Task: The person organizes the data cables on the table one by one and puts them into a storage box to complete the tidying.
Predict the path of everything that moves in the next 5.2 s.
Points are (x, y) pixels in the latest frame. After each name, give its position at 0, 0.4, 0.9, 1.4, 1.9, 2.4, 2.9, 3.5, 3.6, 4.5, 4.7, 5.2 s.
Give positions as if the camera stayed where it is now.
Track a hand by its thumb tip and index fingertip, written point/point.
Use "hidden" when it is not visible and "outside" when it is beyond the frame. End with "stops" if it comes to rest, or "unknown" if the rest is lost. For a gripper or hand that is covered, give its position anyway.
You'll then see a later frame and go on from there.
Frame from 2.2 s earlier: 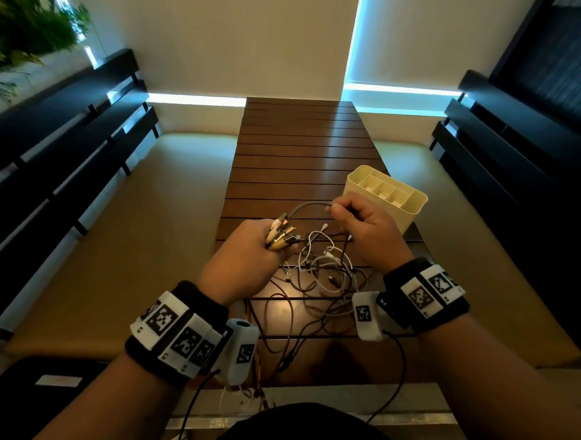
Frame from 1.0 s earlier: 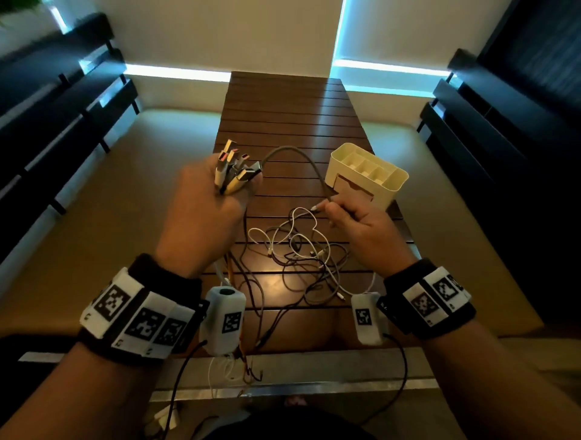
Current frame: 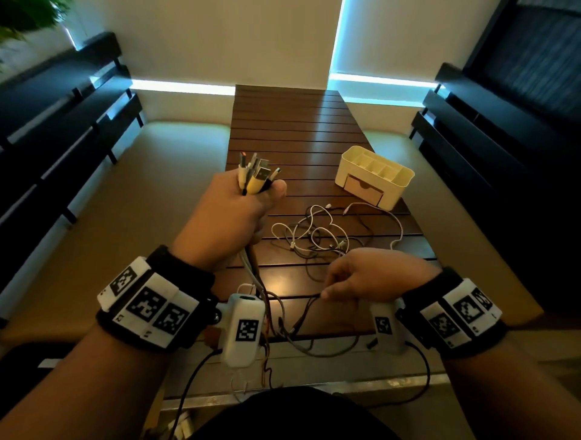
bundle of data cables: (255, 178) (267, 173) (266, 224) (279, 256) (282, 227) (286, 214) (276, 214) (261, 210) (264, 208) (281, 177) (291, 175) (299, 175)
black USB cable: hidden (311, 315) (311, 315) (311, 315) (311, 315) (311, 315) (312, 264) (317, 239) (319, 230) (311, 194) (313, 204) (316, 211)
left hand: (281, 182)/(272, 200) (294, 179)/(285, 197) (285, 228)/(278, 241) (300, 263)/(303, 271) (301, 226)/(290, 243) (306, 210)/(294, 231) (294, 207)/(285, 228) (278, 205)/(267, 224) (281, 204)/(272, 222) (302, 171)/(297, 193) (315, 171)/(309, 191) (322, 173)/(321, 190)
right hand: (322, 296)/(323, 295) (265, 293)/(256, 254) (291, 247)/(283, 219) (287, 246)/(270, 229) (326, 295)/(320, 289) (339, 240)/(340, 246) (318, 238)/(318, 239) (315, 229)/(317, 230) (317, 222)/(319, 222) (315, 188)/(312, 183) (313, 190)/(309, 188) (318, 187)/(312, 185)

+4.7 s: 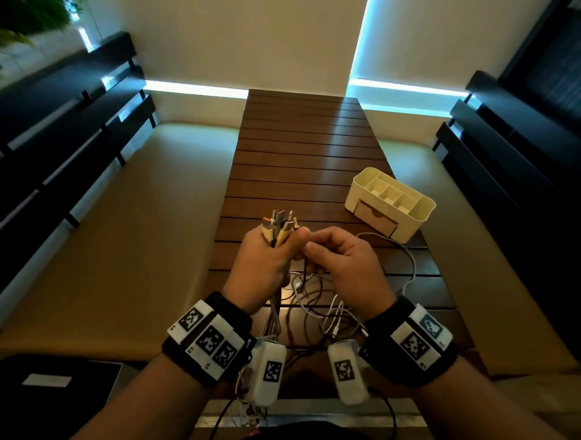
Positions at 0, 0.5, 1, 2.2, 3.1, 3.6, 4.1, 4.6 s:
bundle of data cables: (279, 230) (287, 235) (276, 226) (283, 235) (280, 236) (249, 216) (269, 230) (263, 222)
black USB cable: (306, 263) (307, 274) (301, 266) (311, 258) (310, 256) (306, 232) (300, 260) (308, 233)
left hand: (308, 228)/(300, 250) (316, 234)/(313, 255) (298, 216)/(294, 247) (308, 241)/(297, 253) (292, 245)/(292, 242) (272, 222)/(273, 230) (279, 238)/(278, 243) (280, 230)/(278, 241)
right hand: (307, 245)/(302, 243) (312, 245)/(304, 242) (308, 249)/(309, 236) (322, 248)/(321, 251) (320, 258)/(319, 261) (333, 245)/(329, 252) (317, 248)/(317, 250) (327, 242)/(321, 253)

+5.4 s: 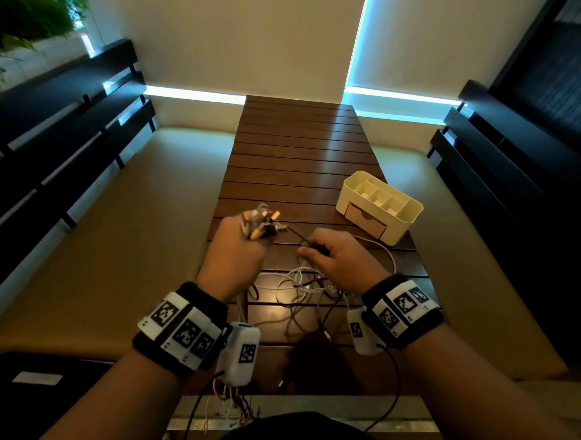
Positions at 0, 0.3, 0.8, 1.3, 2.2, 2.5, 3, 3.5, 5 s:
bundle of data cables: (260, 224) (229, 210) (222, 211) (265, 217) (226, 221) (277, 241) (242, 226) (253, 228) (245, 240)
black USB cable: (300, 237) (293, 228) (285, 226) (300, 233) (243, 256) (315, 274) (271, 281) (253, 307) hidden
left hand: (276, 232)/(275, 241) (251, 214)/(255, 220) (244, 216)/(248, 220) (274, 225)/(285, 211) (234, 234)/(227, 241) (288, 252)/(284, 260) (264, 235)/(259, 239) (274, 237)/(274, 243) (265, 246)/(260, 254)
right hand: (301, 249)/(302, 253) (328, 261)/(330, 250) (309, 246)/(306, 253) (296, 221)/(294, 222) (320, 184)/(320, 193) (292, 230)/(288, 235) (295, 283)/(292, 290) (291, 319)/(291, 309) (333, 235)/(328, 239)

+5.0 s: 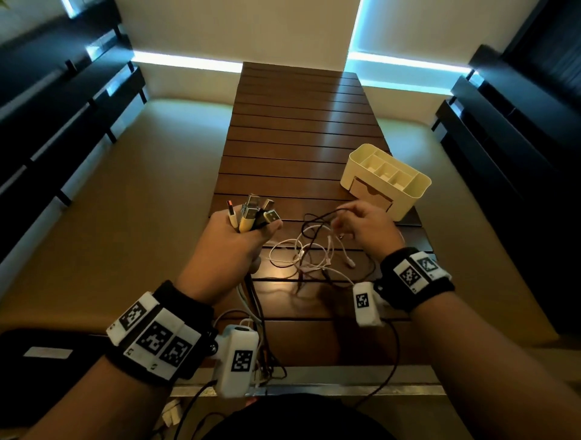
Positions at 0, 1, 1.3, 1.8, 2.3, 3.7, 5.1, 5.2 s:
bundle of data cables: (253, 216) (251, 201) (264, 197) (267, 198) (276, 208) (285, 219) (284, 212) (266, 204)
thick white USB cable: (336, 268) (338, 244) (343, 203) (344, 207) (332, 220) (334, 226) (314, 270) (300, 267)
thin black cable: (320, 222) (312, 294) stops
left hand: (276, 222)/(269, 230) (274, 205)/(266, 214) (285, 201)/(277, 212) (287, 203)/(274, 214) (300, 214)/(285, 225) (315, 223)/(311, 233) (307, 213)/(306, 220) (291, 202)/(294, 213)
right hand: (342, 210)/(336, 215) (350, 258)/(356, 259) (376, 181)/(378, 176) (342, 188)/(357, 186) (325, 204)/(325, 193) (319, 229)/(319, 218) (289, 247)/(280, 241) (292, 244)/(287, 250)

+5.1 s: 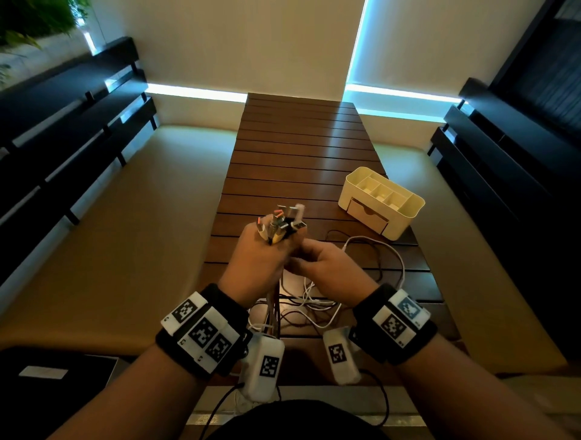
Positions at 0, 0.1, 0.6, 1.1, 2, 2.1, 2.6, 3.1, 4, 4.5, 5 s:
bundle of data cables: (281, 227) (263, 219) (227, 199) (271, 235) (240, 221) (238, 228) (264, 225) (281, 234) (285, 234) (293, 237) (270, 228)
thick white USB cable: (304, 277) (292, 274) (291, 264) (306, 235) (295, 229) (294, 235) (301, 223) (309, 235) (303, 239) (308, 238) (310, 228)
left hand: (301, 227)/(300, 235) (286, 217)/(289, 227) (257, 193)/(242, 214) (290, 242)/(284, 250) (262, 228)/(263, 239) (258, 235)/(256, 244) (285, 231)/(284, 245) (296, 240)/(302, 220) (297, 239)/(294, 248) (301, 244)/(299, 251) (287, 234)/(283, 245)
right hand: (285, 260)/(276, 254) (288, 258)/(283, 263) (312, 267)/(309, 274) (315, 237)/(311, 242) (322, 236)/(321, 244) (325, 237)/(324, 246) (314, 231)/(314, 238) (312, 236)/(309, 244) (308, 234)/(309, 241) (313, 232)/(313, 238) (326, 227)/(322, 234)

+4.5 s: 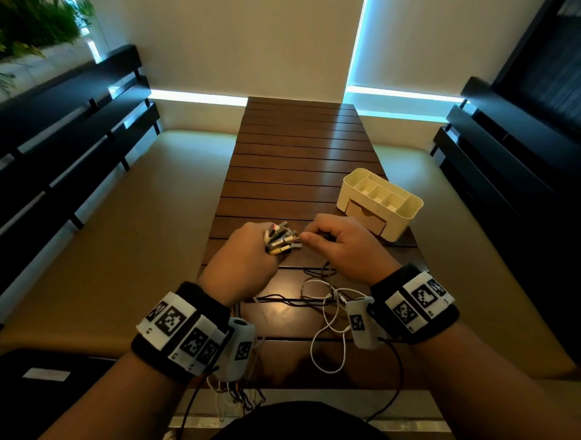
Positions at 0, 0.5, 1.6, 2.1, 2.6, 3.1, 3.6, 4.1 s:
bundle of data cables: (282, 239) (259, 230) (255, 222) (310, 270) (250, 232) (212, 245) (172, 254) (174, 250)
thick white USB cable: (298, 240) (299, 230) (317, 244) (326, 303) (275, 376) hidden hidden hidden
thin black cable: (298, 300) (298, 300) (298, 300) (298, 300) (298, 300) (298, 300) (327, 277) (318, 274)
left hand: (290, 246)/(289, 253) (276, 236)/(272, 247) (277, 230)/(265, 245) (324, 287)/(312, 295) (274, 233)/(276, 243) (234, 244)/(232, 256) (198, 252)/(195, 265) (198, 248)/(196, 260)
right hand: (303, 234)/(303, 240) (316, 229)/(313, 236) (333, 291)/(326, 300) (334, 310)/(328, 311) (262, 337)/(268, 287) (243, 346)/(238, 343) (257, 293)/(253, 289) (260, 287)/(258, 291)

